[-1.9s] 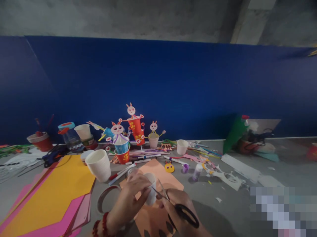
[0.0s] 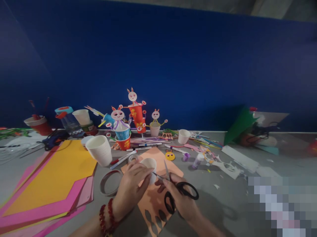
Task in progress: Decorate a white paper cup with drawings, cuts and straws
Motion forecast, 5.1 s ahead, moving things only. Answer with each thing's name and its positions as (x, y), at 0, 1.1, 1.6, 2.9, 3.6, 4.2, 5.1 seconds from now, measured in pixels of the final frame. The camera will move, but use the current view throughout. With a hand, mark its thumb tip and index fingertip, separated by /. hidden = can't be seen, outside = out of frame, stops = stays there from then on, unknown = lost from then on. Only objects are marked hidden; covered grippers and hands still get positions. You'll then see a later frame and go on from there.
small white paper cup: (150, 169) (157, 164) (158, 163) (156, 161) (151, 165) (148, 170) (146, 167)
black-handled scissors: (171, 186) (172, 190) (171, 188) (171, 187) (172, 192) (171, 196) (175, 186)
left hand: (150, 174)/(156, 173) (150, 172)/(151, 175) (151, 171)/(150, 176) (151, 172)/(151, 180) (153, 174)/(151, 157) (150, 182)/(150, 159) (147, 177)/(140, 156)
right hand: (163, 179)/(158, 186) (163, 182)/(157, 189) (163, 182)/(155, 187) (162, 179)/(156, 183) (164, 187)/(157, 190) (162, 191)/(154, 203) (167, 180)/(160, 178)

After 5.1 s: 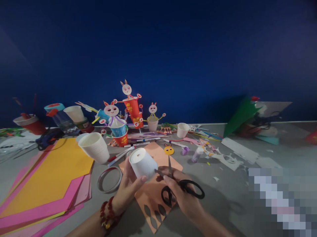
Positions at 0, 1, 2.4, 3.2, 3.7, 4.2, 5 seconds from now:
small white paper cup: (143, 164) (145, 171) (145, 172) (143, 169) (143, 176) (135, 165) (139, 169)
left hand: (143, 174)/(137, 153) (140, 174)/(145, 162) (139, 162)/(148, 162) (148, 175)/(151, 163) (151, 186)/(150, 165) (136, 170)/(144, 156) (143, 178)/(145, 163)
right hand: (165, 177)/(158, 174) (166, 170)/(160, 175) (166, 176)/(167, 188) (164, 174)/(161, 180) (164, 175)/(160, 175) (171, 172)/(168, 179) (166, 171)/(163, 177)

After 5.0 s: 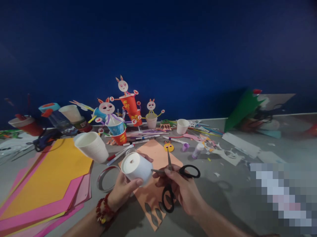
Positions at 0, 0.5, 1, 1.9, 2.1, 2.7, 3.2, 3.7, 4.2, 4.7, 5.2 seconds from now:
small white paper cup: (138, 168) (138, 165) (140, 169) (140, 167) (142, 168) (139, 167) (142, 169) (144, 172) (140, 170) (144, 169) (145, 173)
black-handled scissors: (172, 174) (174, 177) (172, 182) (174, 176) (174, 179) (174, 173) (173, 178) (171, 184) (172, 174) (173, 177) (171, 184)
left hand: (142, 177)/(144, 161) (140, 170)/(147, 160) (140, 170)/(150, 166) (143, 170)/(148, 163) (141, 168)/(150, 165) (143, 172)/(145, 161) (142, 171)/(149, 167) (146, 173)/(152, 171) (144, 176)/(148, 164) (145, 171)/(151, 167) (148, 172)/(155, 170)
right hand: (165, 169)/(163, 175) (166, 172)/(162, 180) (162, 179)/(159, 189) (165, 171)/(161, 182) (165, 175)/(162, 186) (167, 168)/(165, 173) (165, 173)/(161, 181) (160, 183)/(157, 193) (165, 169)/(164, 177) (163, 173)/(161, 182) (161, 183)/(163, 195)

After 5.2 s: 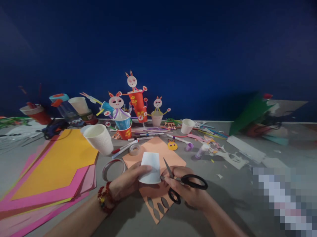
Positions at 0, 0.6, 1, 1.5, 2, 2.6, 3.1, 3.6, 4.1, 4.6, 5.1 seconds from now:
small white paper cup: (150, 167) (151, 158) (152, 161) (155, 160) (155, 160) (156, 166) (158, 163) (159, 169) (160, 169) (157, 164) (157, 157)
black-handled scissors: (175, 180) (177, 176) (177, 177) (180, 175) (178, 180) (175, 180) (177, 175) (177, 178) (180, 177) (183, 167) (178, 178)
left hand: (153, 167)/(159, 166) (149, 162)/(151, 147) (158, 173)/(152, 151) (151, 163)/(154, 151) (155, 172)/(153, 148) (157, 175)/(159, 155) (158, 175)/(158, 153) (161, 179)/(163, 160) (161, 179)/(162, 161) (153, 173)/(154, 152) (146, 156)/(149, 147)
right hand: (166, 178)/(167, 189) (169, 171)/(166, 180) (167, 173)/(161, 178) (170, 170)/(166, 179) (168, 175)/(163, 182) (166, 177)/(161, 183) (168, 169)/(165, 178) (168, 174)/(166, 182) (171, 173)/(169, 185) (178, 161)/(171, 153) (170, 173)/(165, 178)

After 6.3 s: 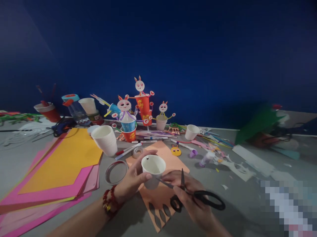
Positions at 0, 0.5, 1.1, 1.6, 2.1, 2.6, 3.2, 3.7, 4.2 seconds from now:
small white paper cup: (153, 170) (154, 167) (154, 169) (156, 170) (157, 169) (158, 168) (161, 164) (154, 160) (153, 161)
black-handled scissors: (185, 190) (187, 189) (184, 188) (184, 188) (184, 187) (184, 186) (181, 191) (182, 181) (179, 184)
left hand: (151, 175)/(155, 152) (155, 175)/(153, 158) (156, 172)/(154, 170) (157, 172)/(157, 174) (157, 171)/(157, 174) (158, 171)/(157, 174) (157, 170)/(158, 171) (155, 170)/(160, 171) (154, 170)/(159, 171)
right hand: (175, 186)/(166, 186) (176, 183)/(169, 182) (175, 183)/(168, 184) (176, 184)/(169, 184) (176, 182)/(169, 183) (176, 181)/(167, 181) (173, 185)/(165, 187) (173, 177)/(168, 177) (171, 180)/(165, 183)

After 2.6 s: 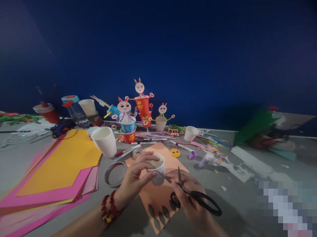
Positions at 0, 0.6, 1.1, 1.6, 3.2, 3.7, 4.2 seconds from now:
small white paper cup: (157, 169) (160, 165) (153, 161) (152, 163) (153, 167) (148, 156) (156, 170)
black-handled scissors: (183, 188) (180, 193) (181, 182) (178, 186) (174, 186) (175, 168) (175, 177)
left hand: (157, 172)/(157, 175) (156, 172)/(158, 173) (154, 171)/(160, 172) (153, 171)/(158, 172) (152, 166)/(152, 172) (149, 164)/(155, 160) (154, 168)/(159, 165)
right hand: (175, 182)/(166, 182) (172, 186)/(165, 189) (172, 179)/(167, 179) (171, 181)/(164, 184) (165, 174)/(157, 172) (167, 162)/(163, 167) (167, 176)/(162, 182)

